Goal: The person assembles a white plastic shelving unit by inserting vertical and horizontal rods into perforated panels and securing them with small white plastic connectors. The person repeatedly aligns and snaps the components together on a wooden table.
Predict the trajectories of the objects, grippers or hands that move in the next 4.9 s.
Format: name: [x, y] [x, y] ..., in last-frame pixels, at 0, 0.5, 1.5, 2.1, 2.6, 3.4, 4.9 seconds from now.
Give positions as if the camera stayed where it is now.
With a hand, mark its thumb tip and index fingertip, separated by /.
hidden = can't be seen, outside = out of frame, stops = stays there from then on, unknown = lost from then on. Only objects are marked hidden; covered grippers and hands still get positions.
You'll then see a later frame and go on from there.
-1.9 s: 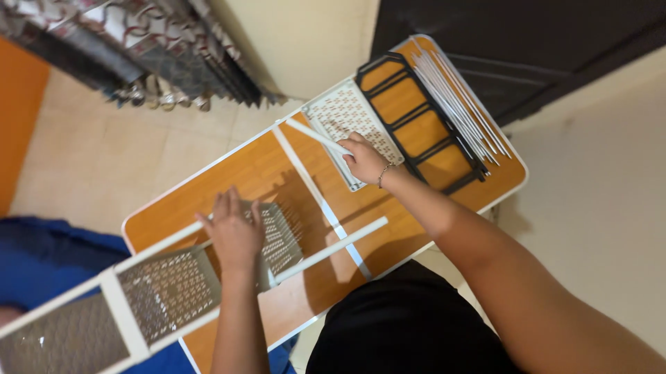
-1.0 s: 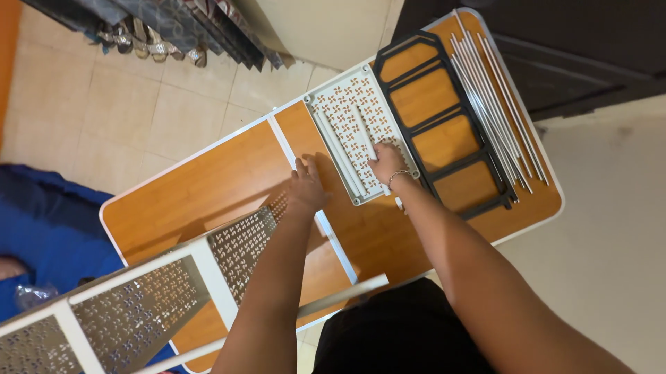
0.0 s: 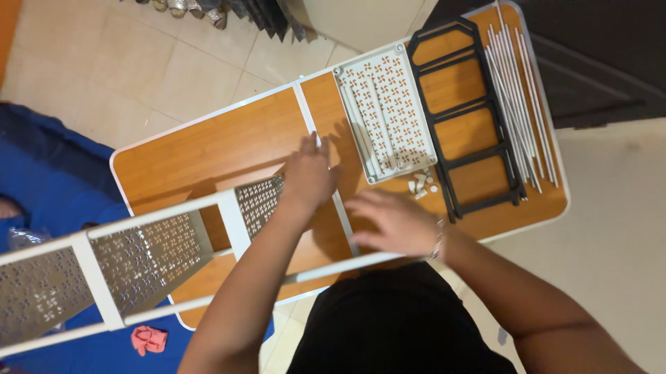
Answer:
white wheeled shelving unit: [125, 272] [124, 274] [132, 265] [135, 264] [137, 259] [136, 258] [127, 263]
white plastic rod: [343, 266] [339, 250] [324, 254] [322, 253] [332, 244] [341, 244] [374, 132]
white perforated shelf tray: [255, 213] [253, 229] [254, 231] [252, 228] [253, 227] [258, 225] [242, 221]
left hand: [337, 171]/[320, 140] [301, 277]/[248, 230] [287, 271]/[249, 229] [287, 269]/[247, 228] [290, 270]/[248, 227] [286, 263]/[278, 263] [359, 100]/[347, 81]
right hand: [357, 240]/[353, 208] [325, 263]/[331, 243] [332, 261]/[352, 245] [347, 255]/[353, 241] [368, 240]/[378, 234] [375, 245]/[378, 229] [394, 173]/[398, 167]

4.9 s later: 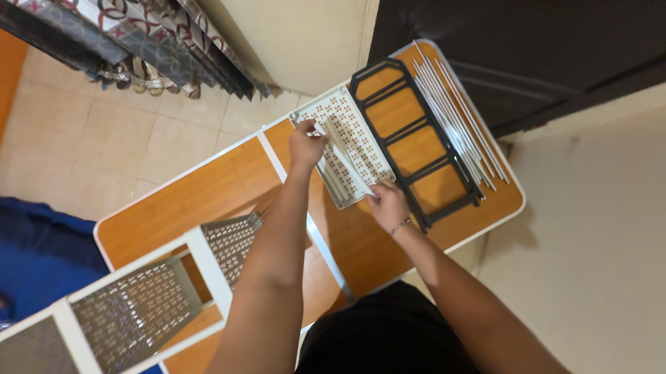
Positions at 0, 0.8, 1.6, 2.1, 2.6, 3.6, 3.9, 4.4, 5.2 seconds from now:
white wheeled shelving unit: [109, 317] [109, 317] [109, 317] [109, 317] [109, 317] [161, 285] [173, 276] [162, 281] [221, 260]
white perforated shelf tray: [227, 255] [227, 255] [227, 255] [227, 255] [227, 255] [247, 268] [259, 237] [250, 236] [303, 219]
left hand: [326, 135]/[314, 120] [323, 133]/[329, 112] [323, 130]/[324, 118] [312, 134]/[309, 120] [271, 166]/[260, 146] [250, 327]/[242, 320] [269, 295]/[263, 291] [258, 296]/[254, 286] [299, 297]/[292, 275]
right hand: [366, 195]/[369, 189] [361, 182]/[365, 179] [353, 183]/[350, 173] [352, 186]/[349, 173] [359, 206]/[356, 193] [278, 304]/[273, 298] [291, 267]/[285, 256] [282, 274]/[276, 264] [350, 244]/[344, 234]

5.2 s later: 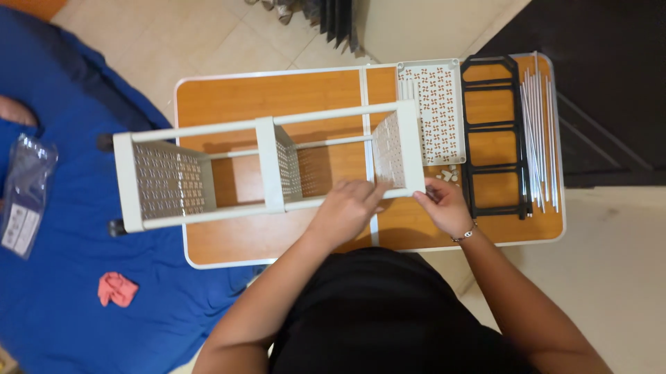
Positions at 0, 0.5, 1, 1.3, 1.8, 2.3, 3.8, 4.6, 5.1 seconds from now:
white perforated shelf tray: [401, 149] [408, 144] [399, 146] [401, 148] [399, 146] [399, 145] [396, 160] stops
left hand: [377, 209]/[383, 186] [327, 203]/[326, 192] [378, 199]/[388, 182] [389, 201]/[392, 188] [398, 199]/[391, 193] [401, 198]/[389, 192] [391, 122]/[385, 115] [393, 130]/[382, 122] [396, 130]/[378, 123]
right hand: [417, 194]/[413, 184] [415, 178]/[417, 172] [395, 178]/[395, 174] [405, 178]/[395, 175] [401, 176]/[394, 180] [401, 175]/[394, 177] [405, 107]/[398, 126] [407, 114]/[393, 128] [412, 117]/[402, 129]

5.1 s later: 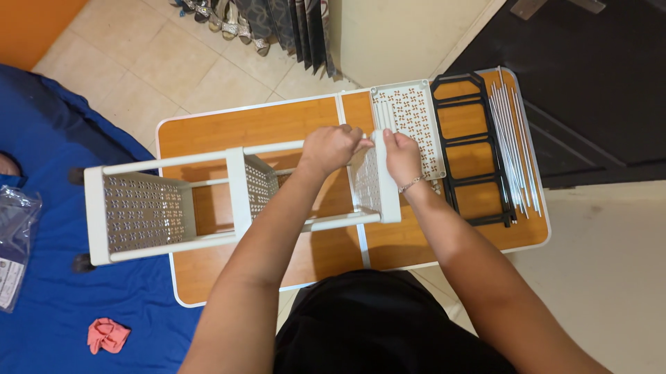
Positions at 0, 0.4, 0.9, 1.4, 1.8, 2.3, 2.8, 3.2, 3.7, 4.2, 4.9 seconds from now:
white wheeled shelving unit: [250, 192] [249, 190] [253, 189] [248, 192] [260, 212] [259, 182] [259, 173] [259, 170] [259, 170] [259, 167] [255, 161]
white perforated shelf tray: [377, 179] [375, 178] [375, 177] [376, 152] [371, 180] [365, 165] [358, 153] [359, 150] [357, 148] [358, 147] [359, 143]
left hand: [370, 146]/[353, 141] [364, 144]/[356, 134] [256, 246]/[220, 215] [244, 199]/[207, 213] [244, 157]/[219, 166] [299, 185]/[290, 166] [361, 220]/[358, 207] [363, 215]/[358, 208] [358, 214]/[356, 208] [361, 214]/[356, 207] [354, 209]/[356, 199]
right hand: [385, 132]/[377, 145] [379, 132]/[378, 152] [389, 228]/[389, 217] [392, 186]/[390, 192] [377, 169]/[376, 180] [379, 184]/[379, 174] [375, 202]/[368, 205] [375, 200]/[370, 203] [371, 198]/[369, 205] [372, 197]/[367, 201] [371, 193]/[366, 195]

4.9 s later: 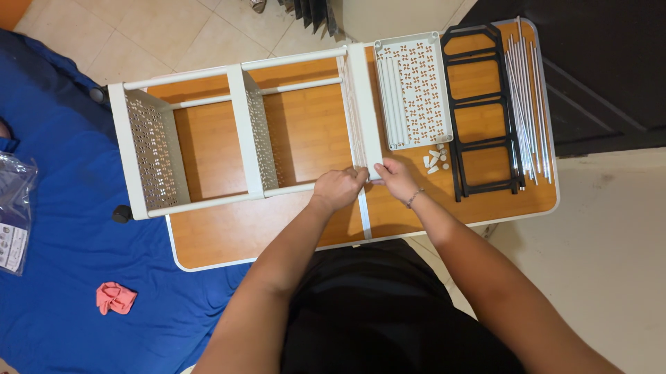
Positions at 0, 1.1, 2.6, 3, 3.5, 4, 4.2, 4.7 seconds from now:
white wheeled shelving unit: [252, 131] [245, 171] [235, 140] stops
white perforated shelf tray: [363, 112] [376, 156] [385, 119] [384, 136] [416, 209] [422, 155] [379, 138] [349, 118]
white perforated shelf tray: [413, 91] [413, 91] [413, 91] [413, 91] [413, 91] [413, 91] [413, 91] [428, 81]
left hand: [359, 182]/[360, 172] [306, 174]/[294, 173] [372, 173]/[360, 168] [356, 183]/[348, 168] [349, 197]/[349, 182] [383, 192]/[380, 173] [353, 175]/[352, 170] [327, 151]/[320, 135]
right hand: [377, 166]/[370, 169] [390, 169]/[382, 169] [386, 135]/[380, 124] [392, 162]/[383, 136] [454, 286]/[452, 278] [526, 203]/[526, 197] [458, 176]/[465, 175] [437, 142]/[448, 139]

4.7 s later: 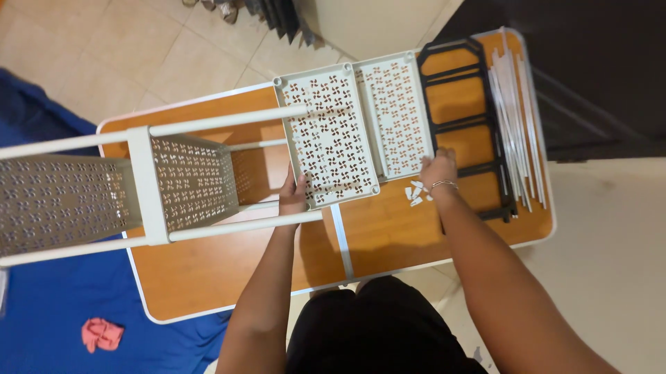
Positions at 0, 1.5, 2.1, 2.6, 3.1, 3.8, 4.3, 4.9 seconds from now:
white perforated shelf tray: [327, 136] [327, 129] [357, 121] [379, 116] [379, 112] hidden hidden hidden
white perforated shelf tray: [393, 116] [442, 87] [406, 94] [399, 100] [390, 101] stops
left hand: [303, 176]/[295, 158] [305, 176]/[300, 164] [342, 154]/[335, 144] [340, 149]/[339, 141] [354, 150]/[347, 136] [355, 151]/[350, 138] [358, 152]/[350, 139] [361, 152]/[350, 139]
right hand: [424, 157]/[436, 153] [486, 140]/[489, 140] [455, 138]/[458, 143] [441, 143]/[443, 146] [427, 148]/[430, 153] [427, 155]/[432, 158] [428, 153]/[428, 141] [430, 148]/[437, 133]

